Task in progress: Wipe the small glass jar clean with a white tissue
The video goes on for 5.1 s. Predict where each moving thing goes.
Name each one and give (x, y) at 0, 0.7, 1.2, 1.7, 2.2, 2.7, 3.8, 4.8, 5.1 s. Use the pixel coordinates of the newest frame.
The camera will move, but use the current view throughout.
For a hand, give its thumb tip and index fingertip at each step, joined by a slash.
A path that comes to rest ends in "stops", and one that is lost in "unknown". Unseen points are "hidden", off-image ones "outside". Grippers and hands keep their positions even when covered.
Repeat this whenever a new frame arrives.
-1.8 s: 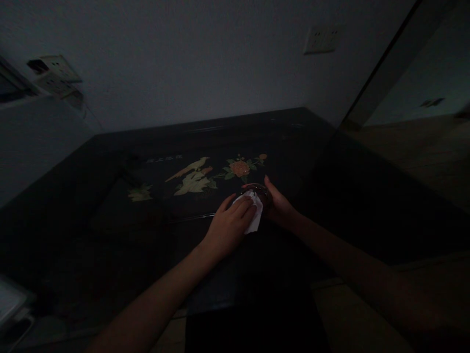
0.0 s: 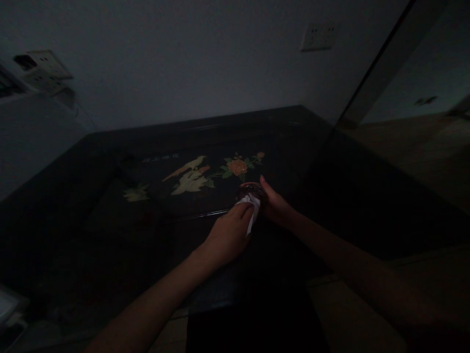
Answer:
left hand: (246, 228)/(257, 210) (247, 222)/(257, 211) (245, 217)/(253, 207) (249, 225)/(262, 213) (247, 221)/(256, 209) (245, 215)/(255, 206) (247, 224)/(255, 215) (250, 226)/(262, 217) (250, 227)/(258, 215)

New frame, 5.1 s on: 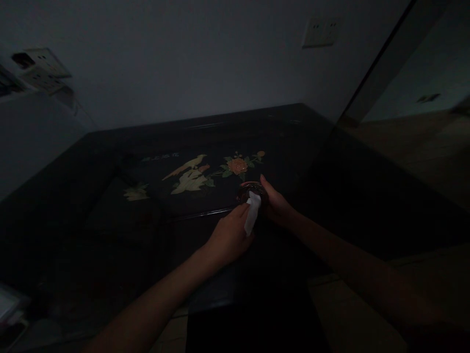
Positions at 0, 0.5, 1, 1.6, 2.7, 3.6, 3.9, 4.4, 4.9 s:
left hand: (250, 227)/(258, 215) (244, 218)/(253, 206) (249, 225)/(257, 215) (247, 225)/(254, 215) (250, 223)/(261, 212) (243, 216)/(253, 205) (248, 226)/(261, 208) (247, 223)/(257, 211) (244, 215)/(252, 204)

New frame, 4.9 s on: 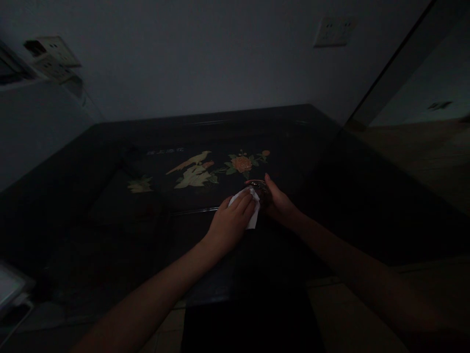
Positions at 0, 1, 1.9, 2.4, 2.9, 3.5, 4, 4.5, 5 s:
white tissue: (250, 206) (257, 208) (250, 196) (250, 201) (259, 211) (256, 203) (251, 211) (252, 206) (257, 204)
left hand: (248, 212)/(256, 202) (252, 224)/(261, 213) (246, 211)/(254, 199) (249, 213)/(256, 205) (254, 225)/(266, 212) (251, 216)/(261, 205) (248, 215)/(257, 207) (246, 218)/(260, 207) (250, 220)/(260, 209)
right hand: (262, 174)/(248, 184) (264, 176)/(247, 184) (260, 188)/(253, 179) (258, 181)/(249, 186) (264, 175)/(248, 178) (266, 172)/(250, 175) (256, 181)/(246, 185) (262, 171)/(248, 183) (263, 173)/(246, 185)

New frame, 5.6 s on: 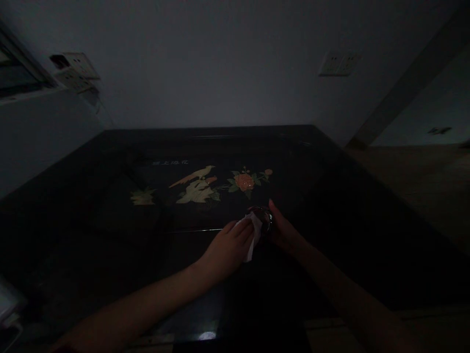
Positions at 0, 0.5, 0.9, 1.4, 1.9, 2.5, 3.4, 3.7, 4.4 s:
white tissue: (253, 232) (256, 240) (259, 236) (246, 230) (255, 241) (257, 237) (257, 243) (256, 238) (248, 235)
left hand: (249, 244)/(258, 231) (255, 255)/(271, 241) (252, 254)/(262, 237) (242, 238)/(255, 226) (255, 252)/(269, 240) (251, 255)/(262, 240) (248, 263)/(265, 238) (249, 257)/(266, 242) (242, 239)/(254, 227)

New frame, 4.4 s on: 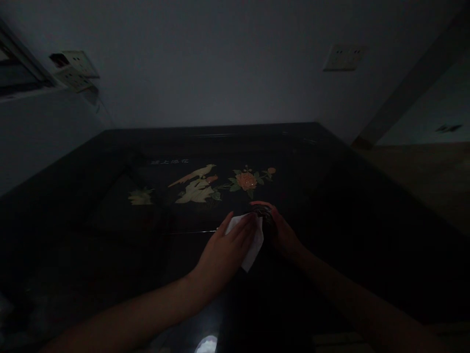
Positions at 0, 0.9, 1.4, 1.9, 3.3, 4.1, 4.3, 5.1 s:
white tissue: (250, 237) (260, 239) (247, 238) (258, 238) (249, 236) (255, 238) (254, 239) (260, 235)
left hand: (244, 241)/(257, 228) (261, 264)/(268, 239) (243, 242)/(257, 229) (255, 260)/(268, 240) (246, 245)/(259, 231) (254, 252)/(269, 235) (253, 250)/(266, 233) (256, 260)/(269, 242)

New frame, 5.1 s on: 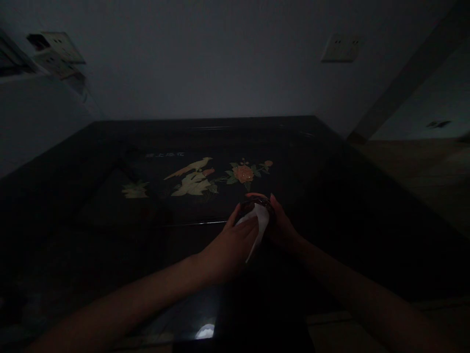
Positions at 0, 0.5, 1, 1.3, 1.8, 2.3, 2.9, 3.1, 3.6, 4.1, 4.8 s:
left hand: (254, 248)/(266, 230) (254, 240)/(264, 224) (251, 233)/(262, 217) (249, 233)/(261, 218) (253, 241)/(263, 227) (252, 235)/(262, 220) (253, 241)/(264, 227) (254, 238)/(264, 224) (260, 244)/(263, 227) (253, 242)/(263, 225) (247, 241)/(257, 232)
right hand: (268, 192)/(249, 197) (265, 193)/(246, 200) (265, 193)/(246, 200) (263, 193)/(243, 199) (263, 192)/(243, 200) (262, 194)/(244, 202) (262, 194)/(243, 202) stops

